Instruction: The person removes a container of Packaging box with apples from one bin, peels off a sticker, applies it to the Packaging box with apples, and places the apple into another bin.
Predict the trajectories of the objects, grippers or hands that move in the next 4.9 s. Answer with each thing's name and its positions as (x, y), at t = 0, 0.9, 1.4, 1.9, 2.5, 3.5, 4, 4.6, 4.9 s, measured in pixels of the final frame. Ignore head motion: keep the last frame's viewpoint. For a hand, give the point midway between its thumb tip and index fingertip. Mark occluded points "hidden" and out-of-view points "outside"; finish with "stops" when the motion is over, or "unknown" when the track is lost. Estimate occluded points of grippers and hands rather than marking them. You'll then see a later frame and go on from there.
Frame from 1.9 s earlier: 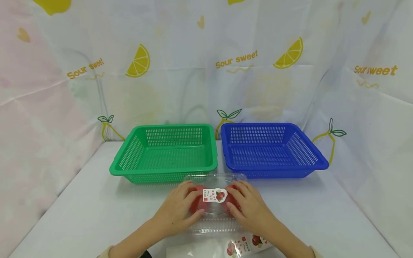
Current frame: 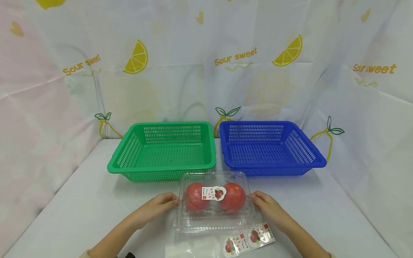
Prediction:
clear plastic box of apples: (214, 201) (213, 204) (211, 205) (210, 205) (208, 209) (200, 205) (192, 200) (183, 189) (179, 181)
left hand: (175, 203) (171, 207) (169, 209) (167, 210) (163, 212) (148, 212) (138, 205) (131, 193) (129, 187)
right hand: (248, 200) (246, 201) (245, 203) (244, 203) (244, 205) (243, 200) (236, 193) (225, 184) (220, 177)

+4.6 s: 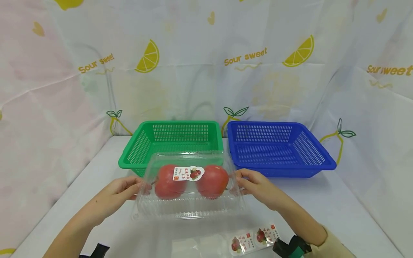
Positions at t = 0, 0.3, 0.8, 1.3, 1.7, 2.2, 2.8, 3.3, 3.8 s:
clear plastic box of apples: (190, 186) (187, 178) (184, 168) (182, 156) (179, 149) (178, 144) (176, 143) stops
left hand: (141, 188) (139, 182) (137, 169) (136, 160) (136, 151) (139, 144) (139, 142) (140, 140) (142, 140)
right hand: (231, 183) (227, 176) (221, 163) (217, 149) (213, 145) (209, 139) (203, 139) (203, 136) (201, 136)

